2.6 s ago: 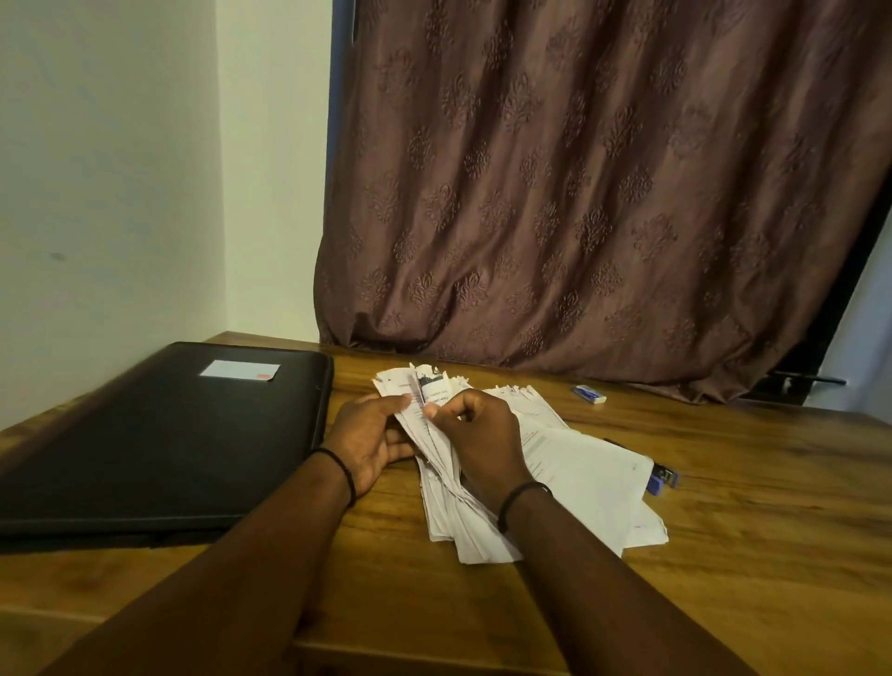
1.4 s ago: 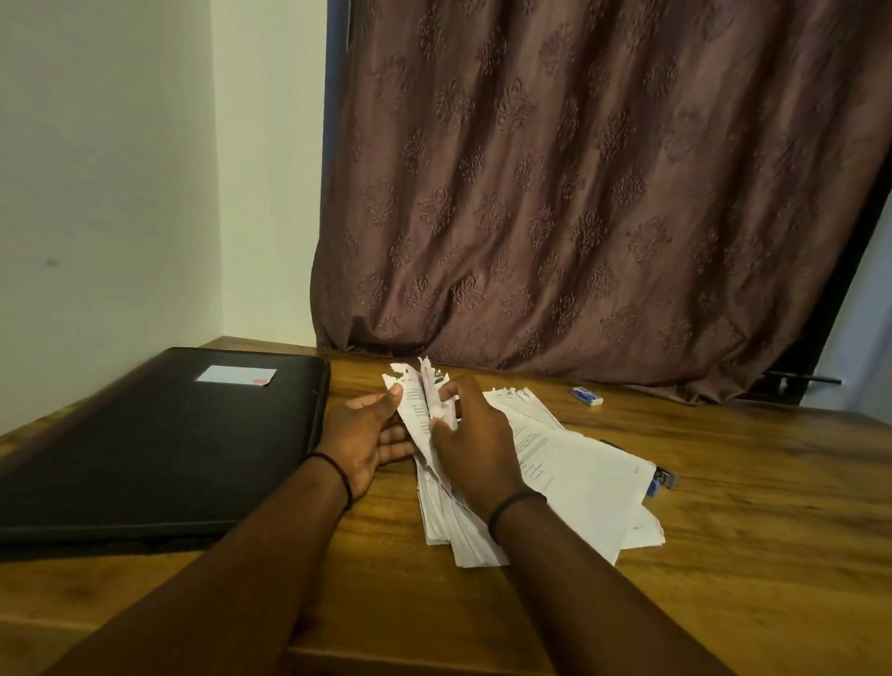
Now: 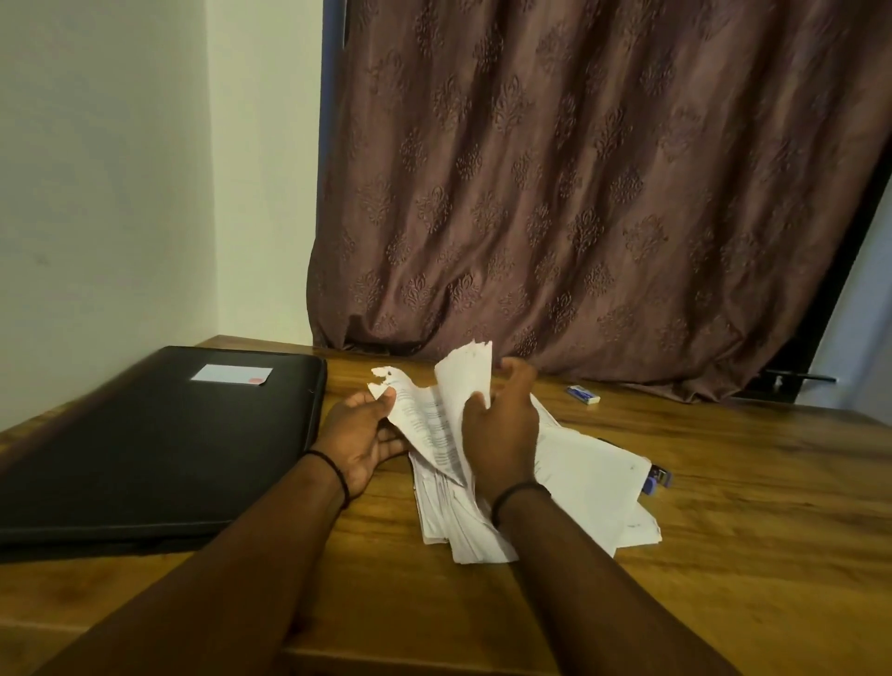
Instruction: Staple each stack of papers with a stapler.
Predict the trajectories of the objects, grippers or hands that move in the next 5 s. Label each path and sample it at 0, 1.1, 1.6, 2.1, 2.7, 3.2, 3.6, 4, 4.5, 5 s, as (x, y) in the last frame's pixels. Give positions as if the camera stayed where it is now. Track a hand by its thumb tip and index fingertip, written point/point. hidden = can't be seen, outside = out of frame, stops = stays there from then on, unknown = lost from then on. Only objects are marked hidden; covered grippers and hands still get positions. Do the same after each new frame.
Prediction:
stack of printed transcript papers: (537, 460) (523, 456) (523, 458) (525, 457) (534, 459) (533, 461) (523, 456) (525, 460) (458, 416) (352, 244)
left hand: (396, 394)/(402, 391) (367, 375)/(411, 383) (388, 387)/(413, 389) (402, 400)/(413, 391) (396, 400)/(408, 392) (389, 390)/(410, 389) (375, 377)/(409, 386) (400, 374)/(425, 386) (390, 356)/(389, 347) (268, 109)/(279, 111)
right hand: (478, 389)/(501, 362) (426, 404)/(428, 431) (413, 402)/(419, 398) (430, 405)/(429, 425) (460, 398)/(474, 367) (462, 392)/(470, 361) (401, 412)/(418, 392) (418, 401)/(422, 405) (494, 359)/(517, 334) (420, 202)/(435, 192)

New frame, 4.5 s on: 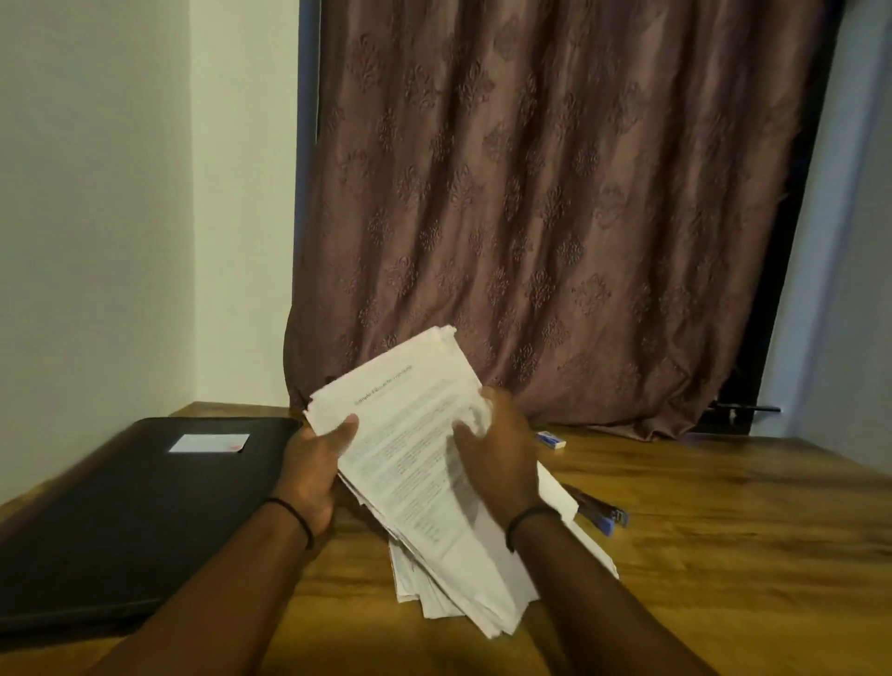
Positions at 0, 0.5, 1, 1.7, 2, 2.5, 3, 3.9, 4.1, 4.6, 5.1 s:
stack of printed transcript papers: (425, 474) (322, 329) (231, 374) (298, 401) (348, 380) (476, 420) (471, 453) (444, 578) (448, 577) (453, 586) (457, 582)
blue and silver stapler: (599, 512) (599, 512) (599, 512) (599, 512) (599, 512) (599, 512) (599, 512) (599, 512) (589, 505) (568, 493) (507, 415)
left hand: (360, 421)/(360, 411) (248, 229)/(257, 225) (179, 344)/(183, 327) (247, 281)/(257, 286) (307, 270)/(314, 271) (429, 361)/(435, 361) (424, 290)/(432, 300) (438, 458)/(436, 461) (432, 469)/(431, 474) stops
right hand: (455, 418)/(476, 393) (379, 291)/(393, 279) (274, 372)/(287, 351) (365, 317)/(374, 304) (408, 316)/(415, 305) (516, 379)/(521, 369) (507, 381)/(499, 366) (449, 471)/(469, 483) (483, 479)/(505, 493) (564, 483)/(589, 488) (522, 391)/(511, 405)

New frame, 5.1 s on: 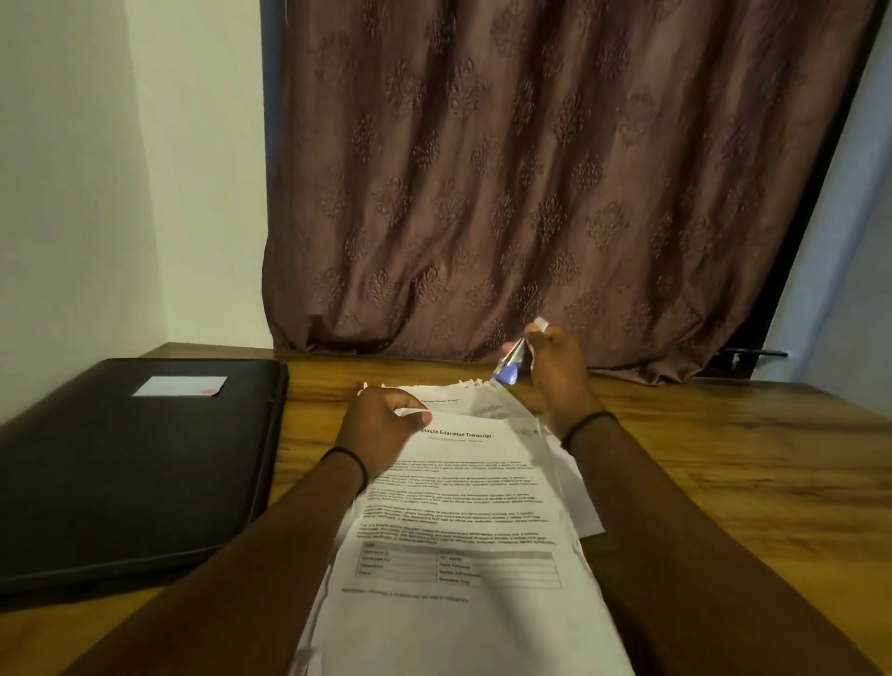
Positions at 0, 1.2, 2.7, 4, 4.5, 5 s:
stack of printed transcript papers: (457, 530) (442, 531) (441, 532) (438, 468) (474, 454) (469, 460)
thick pile of white papers: (537, 446) (537, 446) (537, 446) (537, 446) (537, 446) (415, 496)
blue and silver stapler: (519, 354) (455, 393) (461, 385) hidden hidden (617, 448)
left hand: (429, 415)/(429, 417) (429, 418)/(431, 421) (430, 419)/(431, 419) (352, 371)/(349, 372) (378, 405)/(380, 422) (400, 416)/(401, 421)
right hand: (531, 329)/(519, 345) (457, 370)/(450, 388) (471, 354)/(462, 381) (477, 425)/(464, 417) (526, 412)/(549, 405) (531, 408)/(541, 412)

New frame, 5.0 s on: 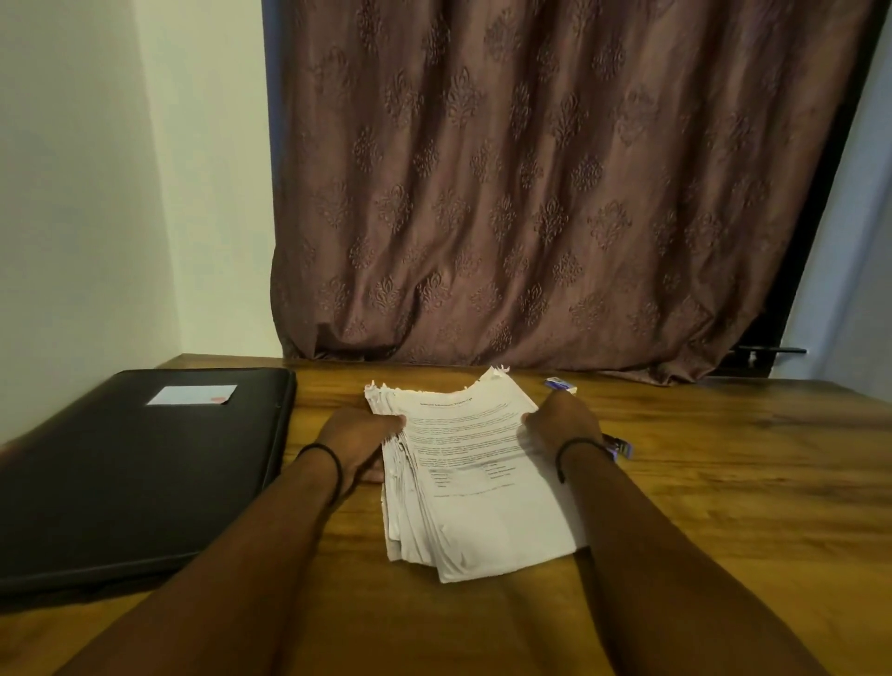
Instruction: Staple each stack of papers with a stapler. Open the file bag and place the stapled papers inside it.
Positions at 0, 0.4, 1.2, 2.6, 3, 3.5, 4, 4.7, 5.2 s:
stack of printed transcript papers: (477, 464) (466, 481) (645, 376) (657, 468) stops
thick pile of white papers: (407, 495) (381, 500) (540, 343) (595, 481) stops
black zippered file bag: (146, 468) (146, 468) (146, 468) (146, 468) (134, 470) (211, 472) (260, 483) (183, 459) (178, 455)
left hand: (403, 420)/(404, 425) (413, 432)/(418, 425) (585, 415)/(576, 386) (256, 399)/(245, 421) (77, 453)/(2, 462) (168, 443)/(135, 421) (221, 413)/(206, 409) (314, 518)/(353, 436) (335, 475)/(342, 435)
right hand: (536, 410)/(546, 414) (492, 429)/(510, 433) (686, 409)/(686, 394) (396, 447)/(405, 463) (233, 450)/(277, 450) (285, 473)/(307, 466) (379, 424)/(417, 415) (381, 425)/(423, 442) (371, 478)/(401, 491)

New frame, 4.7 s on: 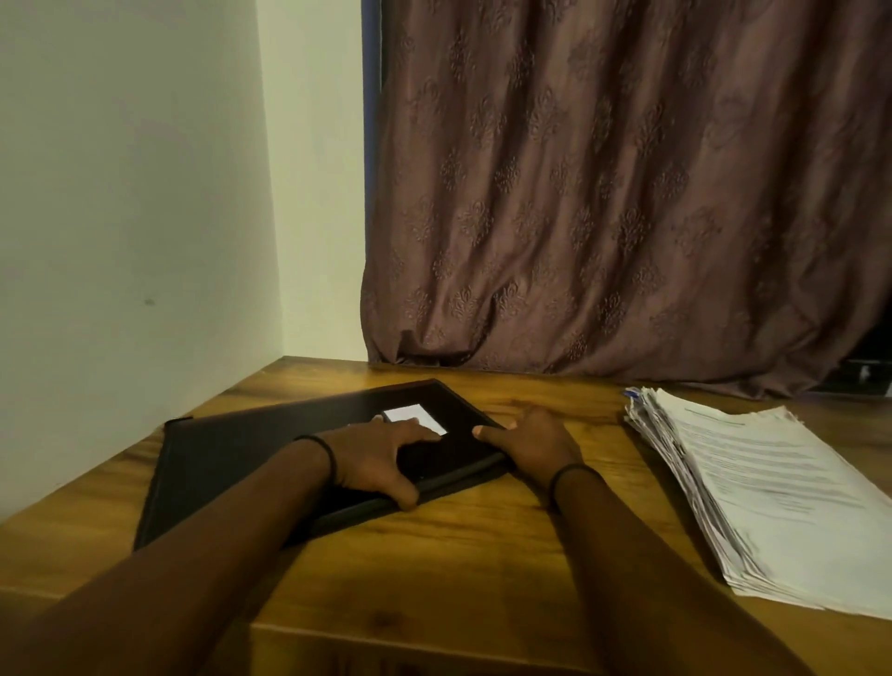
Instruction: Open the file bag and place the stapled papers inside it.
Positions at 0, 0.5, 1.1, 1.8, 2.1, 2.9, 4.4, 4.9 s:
black zippered file bag: (307, 446) (317, 441) (311, 446) (315, 430) (327, 422) (366, 407) (443, 408) (450, 382)
left hand: (417, 505)/(445, 434) (443, 466)/(438, 433) (436, 444)/(424, 443) (445, 475)/(431, 444) (464, 440)/(429, 428) (423, 421)/(404, 426) (396, 433)/(372, 395) (398, 414)/(373, 390)
right hand: (469, 426)/(507, 444) (467, 473)/(495, 487) (481, 417)/(479, 408) (478, 425)/(482, 430) (486, 435)/(489, 438) (475, 426)/(475, 437) (528, 424)/(518, 428) (524, 399)/(521, 401)

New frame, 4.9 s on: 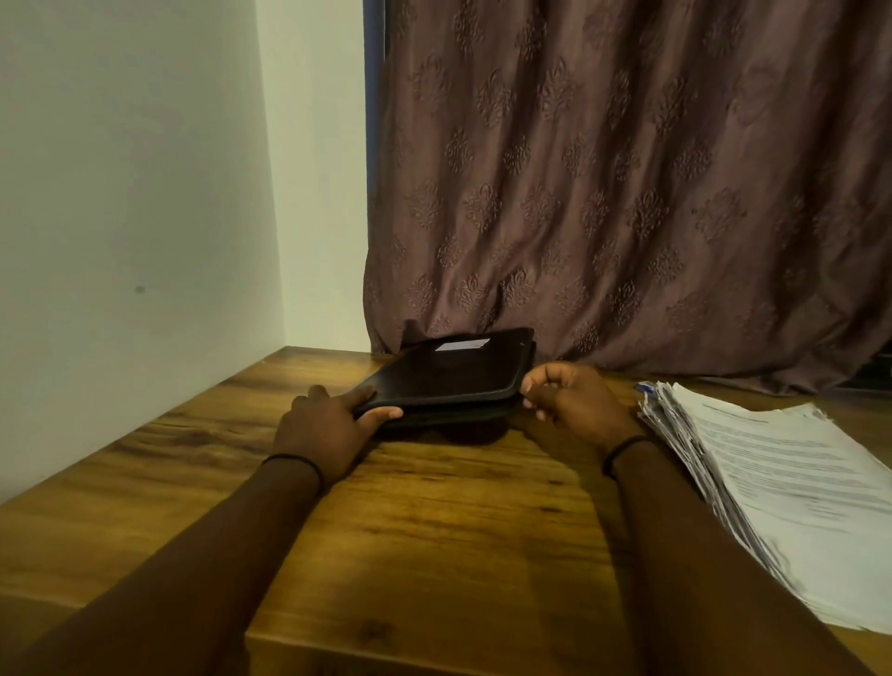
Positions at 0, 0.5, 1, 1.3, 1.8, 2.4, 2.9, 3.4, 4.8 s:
black zippered file bag: (449, 374) (448, 380) (480, 394) (465, 397) (477, 395) (455, 454) (387, 448) (387, 448) (347, 511)
left hand: (395, 407)/(372, 381) (414, 416)/(385, 383) (369, 375)/(394, 402) (390, 398)/(390, 425) (408, 411)/(408, 437) (390, 364)/(393, 442) (196, 324)/(190, 353) (296, 407)/(268, 387) (385, 486)/(355, 459)
right hand: (530, 392)/(527, 394) (468, 421)/(468, 427) (403, 450)/(405, 459) (504, 388)/(509, 414) (561, 401)/(582, 423) (445, 225)/(466, 218) (343, 373)/(341, 397) (433, 453)/(449, 430) (484, 539)/(509, 535)

